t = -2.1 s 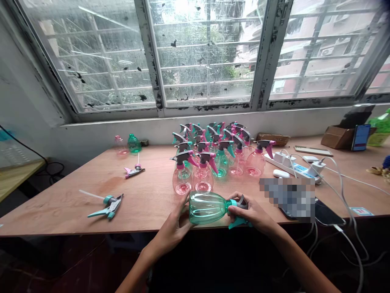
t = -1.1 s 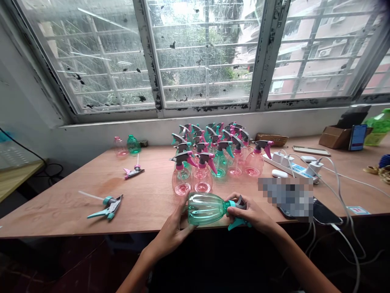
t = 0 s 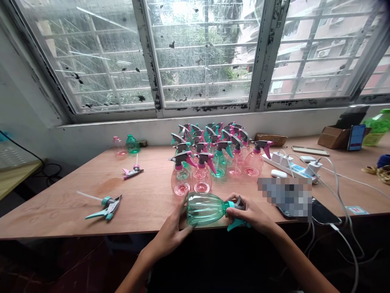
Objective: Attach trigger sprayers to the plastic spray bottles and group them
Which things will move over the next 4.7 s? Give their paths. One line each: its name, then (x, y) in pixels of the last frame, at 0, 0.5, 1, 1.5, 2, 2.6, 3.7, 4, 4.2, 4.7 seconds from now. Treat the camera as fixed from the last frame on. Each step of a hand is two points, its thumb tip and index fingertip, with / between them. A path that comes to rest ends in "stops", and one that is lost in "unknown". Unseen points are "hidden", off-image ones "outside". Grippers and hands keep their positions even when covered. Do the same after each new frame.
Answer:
left hand: (195, 222)/(186, 189) (195, 224)/(186, 189) (196, 225)/(185, 189) (196, 225)/(186, 189) (196, 225)/(185, 189) (198, 229)/(187, 189) (198, 230)/(188, 190) (194, 225)/(186, 190) (198, 230)/(187, 190) (197, 228)/(187, 190)

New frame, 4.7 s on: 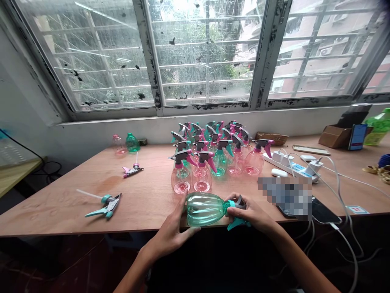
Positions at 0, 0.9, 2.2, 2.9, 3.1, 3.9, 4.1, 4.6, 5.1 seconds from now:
left hand: (197, 227)/(187, 189) (195, 223)/(186, 189) (198, 227)/(187, 189) (198, 225)/(189, 189) (194, 219)/(186, 188) (200, 227)/(188, 189) (198, 224)/(187, 188) (198, 226)/(188, 189) (200, 227)/(190, 189)

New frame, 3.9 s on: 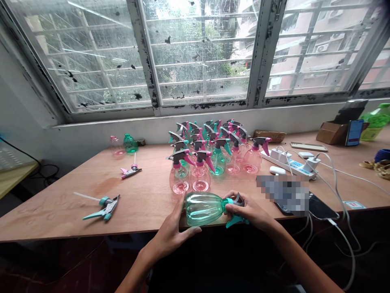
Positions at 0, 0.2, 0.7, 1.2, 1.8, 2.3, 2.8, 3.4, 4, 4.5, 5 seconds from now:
left hand: (198, 227)/(186, 189) (196, 224)/(185, 189) (197, 226)/(186, 189) (199, 227)/(188, 189) (198, 227)/(188, 189) (198, 224)/(188, 189) (195, 218)/(187, 189) (199, 223)/(192, 192) (193, 216)/(188, 191) (196, 221)/(188, 193) (193, 217)/(189, 200)

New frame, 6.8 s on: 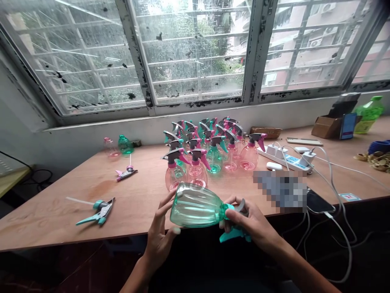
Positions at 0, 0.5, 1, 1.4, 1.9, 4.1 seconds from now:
green spray bottle with teal trigger: (200, 207) (191, 218) (195, 215) (204, 219) (223, 196) (221, 174)
left hand: (174, 229)/(173, 204) (169, 213)/(172, 195) (194, 239)/(174, 197) (197, 238)/(197, 204) (202, 231)/(204, 207) (123, 141)/(121, 137)
right hand: (223, 212)/(224, 213) (211, 231)/(213, 220) (241, 215)/(219, 213) (211, 238)/(214, 218) (225, 204)/(228, 182) (224, 193)/(227, 173)

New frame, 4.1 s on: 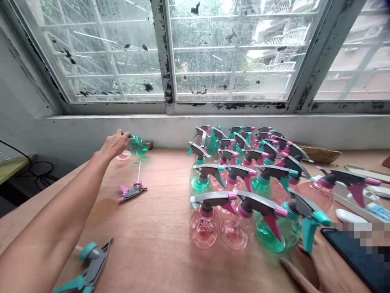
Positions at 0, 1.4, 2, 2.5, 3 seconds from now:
green plastic bottle: (138, 146) (167, 226) hidden hidden hidden
teal and grey trigger sprayer: (90, 269) (90, 269) (89, 281) outside outside
pink plastic bottle: (123, 150) (139, 203) (133, 218) (136, 209) (136, 209)
left hand: (133, 143)/(132, 137) (154, 192)/(153, 188) (127, 220)/(137, 200) unknown
right hand: (289, 266)/(293, 230) (327, 283)/(319, 251) outside outside outside

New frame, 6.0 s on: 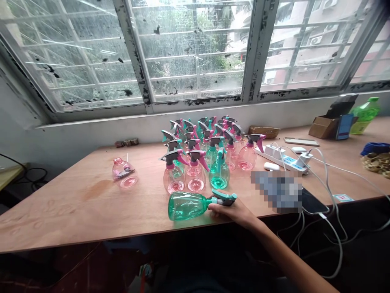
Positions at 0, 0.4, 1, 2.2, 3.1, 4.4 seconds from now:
green plastic bottle: (186, 206) (187, 205) (187, 209) (189, 213) stops
right hand: (209, 206)/(211, 202) (208, 207)/(213, 202) (210, 204)/(212, 201) (210, 205)/(213, 207) (210, 208)/(211, 208) (211, 210)/(213, 213)

